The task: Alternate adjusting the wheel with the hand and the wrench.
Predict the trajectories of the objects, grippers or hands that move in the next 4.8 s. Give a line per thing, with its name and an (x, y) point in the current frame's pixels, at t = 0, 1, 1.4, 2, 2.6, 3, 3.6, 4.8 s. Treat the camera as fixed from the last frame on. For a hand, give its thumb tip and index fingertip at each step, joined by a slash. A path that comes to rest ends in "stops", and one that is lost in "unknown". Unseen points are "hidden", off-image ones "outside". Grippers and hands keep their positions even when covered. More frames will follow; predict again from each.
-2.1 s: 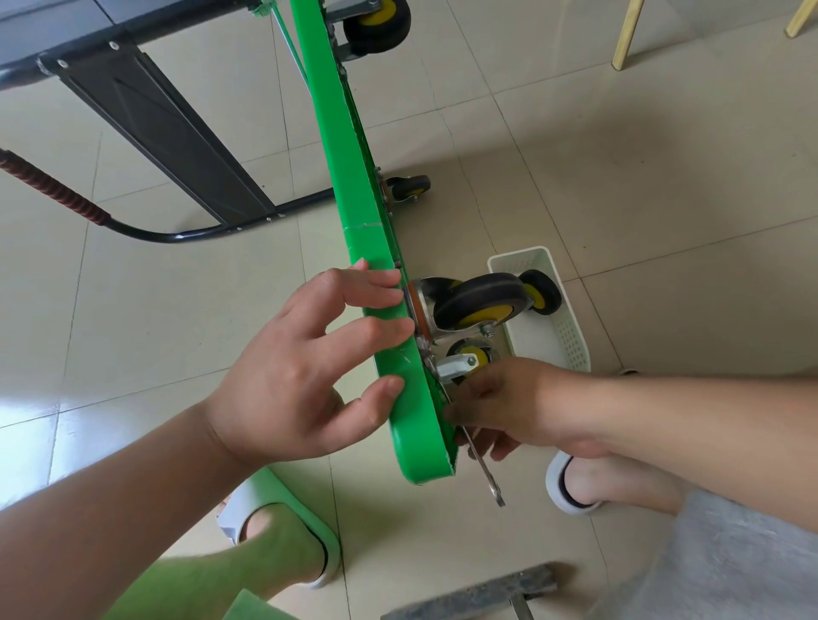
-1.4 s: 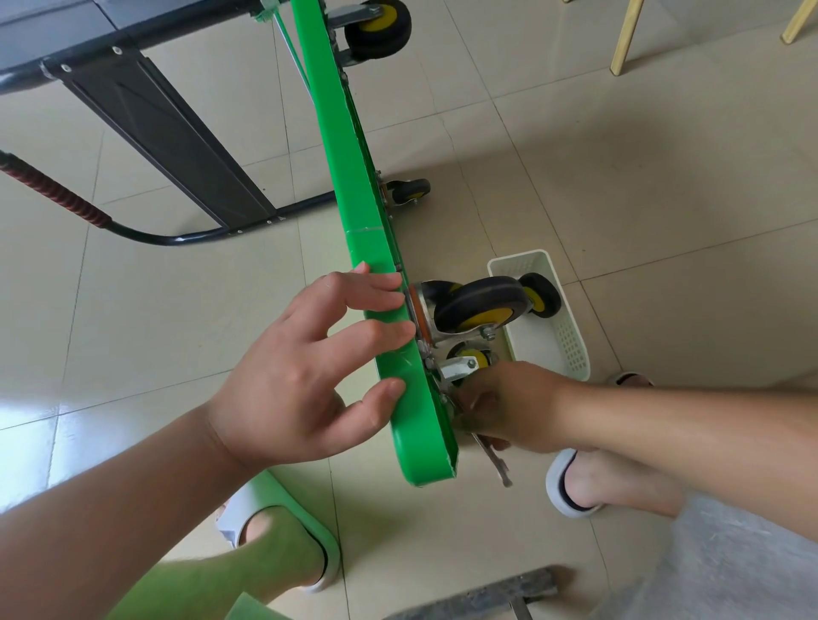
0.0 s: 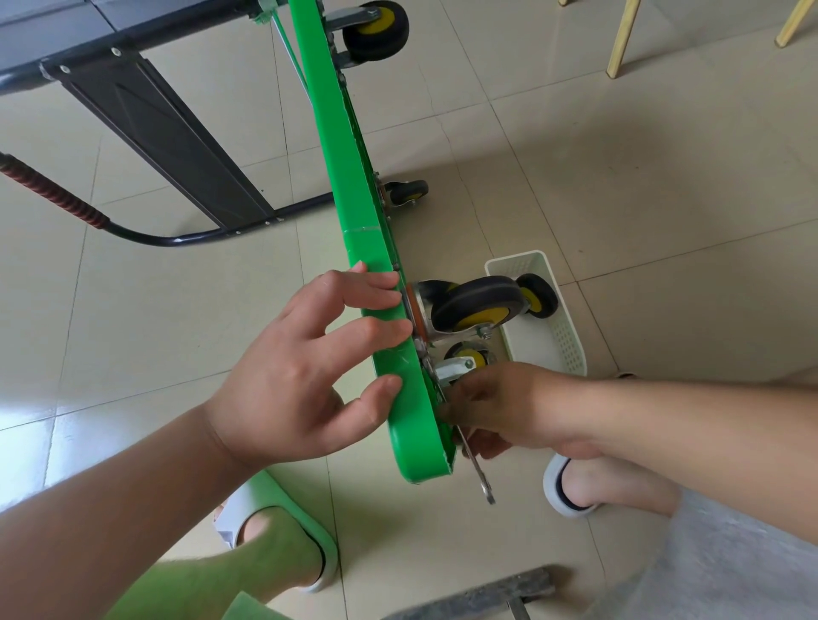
silver open-ended wrench: (459, 431) (469, 457) (466, 457) (452, 388) (476, 471) (462, 445) (448, 400) (470, 460)
right hand: (440, 407)/(444, 421) (439, 416)/(442, 453) (432, 411)/(444, 445) (442, 387)/(442, 390) (451, 441)/(464, 464) (438, 406)/(440, 430) (440, 398)/(432, 393) (431, 421)/(436, 453)

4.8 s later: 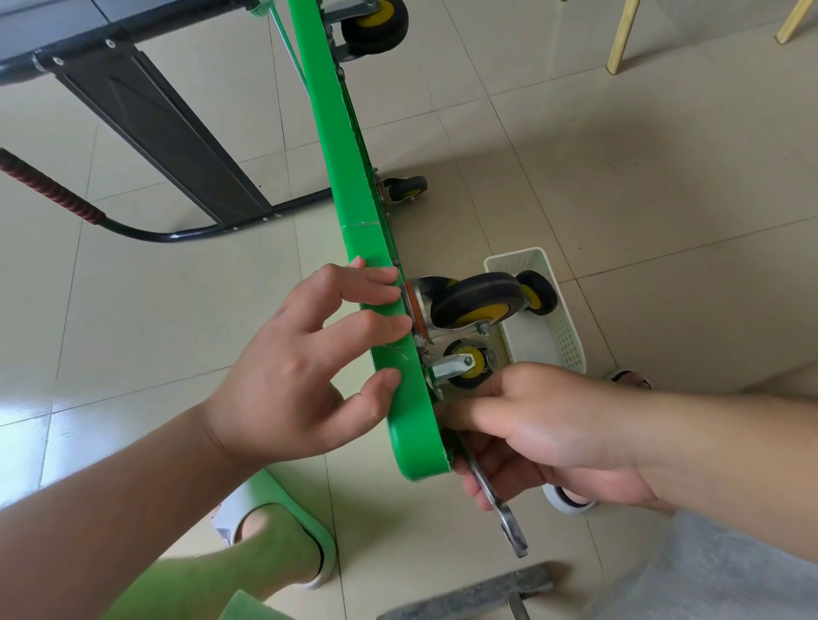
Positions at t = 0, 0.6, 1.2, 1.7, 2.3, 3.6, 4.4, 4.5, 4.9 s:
silver open-ended wrench: (470, 458) (461, 433) (469, 448) (449, 373) (477, 452) (451, 376) (467, 446) (466, 439) (460, 438)
right hand: (430, 418)/(435, 450) (426, 391)/(420, 420) (440, 409)/(448, 432) (444, 373)/(440, 379) (459, 425)/(472, 452) (451, 380)/(444, 380) (437, 409)/(435, 436) (435, 401)/(433, 428) (439, 412)/(447, 435)

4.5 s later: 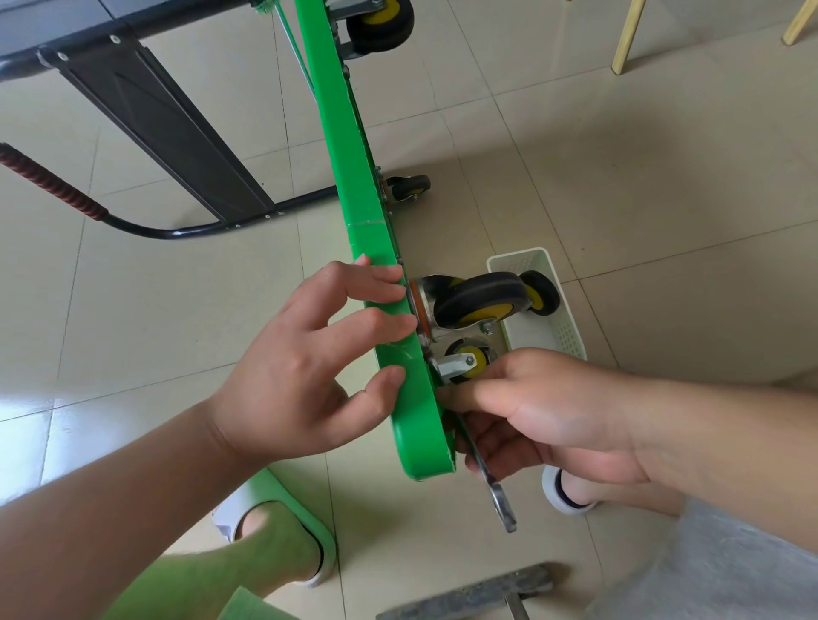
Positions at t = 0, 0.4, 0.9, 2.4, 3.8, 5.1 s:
silver open-ended wrench: (469, 438) (462, 438) (454, 365) (459, 366) (463, 429) (464, 449)
right hand: (439, 400)/(436, 427) (442, 412)/(449, 434) (447, 373)/(437, 373) (444, 374)/(434, 371) (444, 407)/(451, 429) (433, 404)/(429, 432)

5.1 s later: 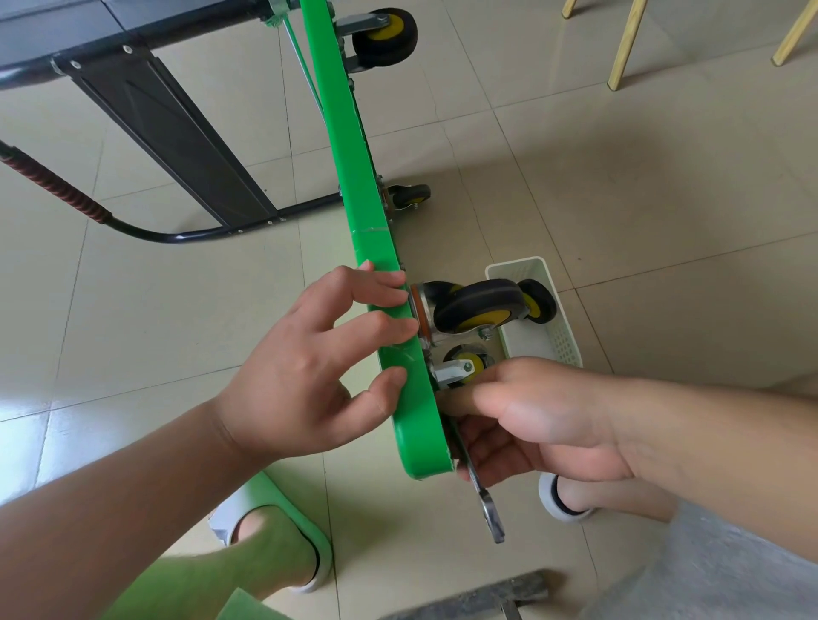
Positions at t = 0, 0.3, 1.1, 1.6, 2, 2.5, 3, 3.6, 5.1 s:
silver open-ended wrench: (463, 450) (463, 453) (480, 436) (478, 448) (470, 447) (463, 403) (485, 449) (468, 446) (554, 378)
right hand: (433, 406)/(429, 434) (438, 418)/(442, 440) (461, 415)/(491, 440) (442, 402)/(447, 436) (436, 400)/(436, 424) (445, 392)/(449, 408) (462, 424)/(483, 450) (435, 402)/(432, 433) (555, 372)/(555, 371)

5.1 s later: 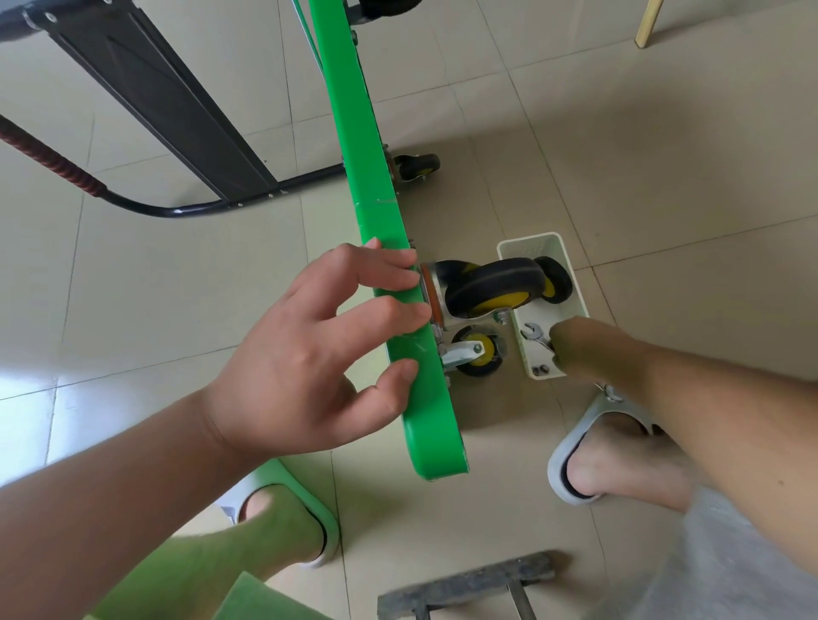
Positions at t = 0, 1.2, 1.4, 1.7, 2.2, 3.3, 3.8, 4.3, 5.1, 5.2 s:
silver open-ended wrench: (569, 362) hidden hidden (569, 365) (537, 381) (541, 365) stops

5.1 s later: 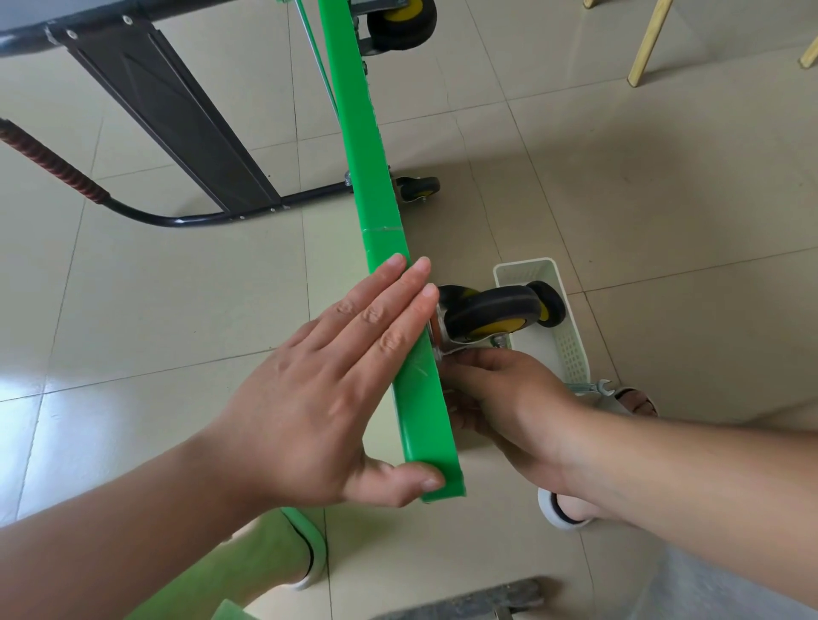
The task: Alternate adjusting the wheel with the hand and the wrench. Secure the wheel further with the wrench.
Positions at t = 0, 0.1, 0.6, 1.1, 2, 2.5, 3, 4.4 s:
silver open-ended wrench: (539, 391) (539, 391) (539, 393) (556, 393) (567, 383) (575, 377) (583, 371) (524, 501)
left hand: (448, 456)/(423, 287) (448, 456)/(423, 288) (449, 455)/(425, 288) (449, 455)/(425, 288) (432, 385)/(411, 263) (438, 379)/(419, 266) (440, 387)/(410, 285) (437, 343)/(428, 314)
right hand: (438, 368)/(426, 370) (438, 371)/(425, 366) (448, 382)/(431, 373) (502, 392)/(502, 394) (532, 382)/(542, 383) (560, 396)/(553, 384) (557, 369)/(572, 359) (491, 445)/(490, 474)

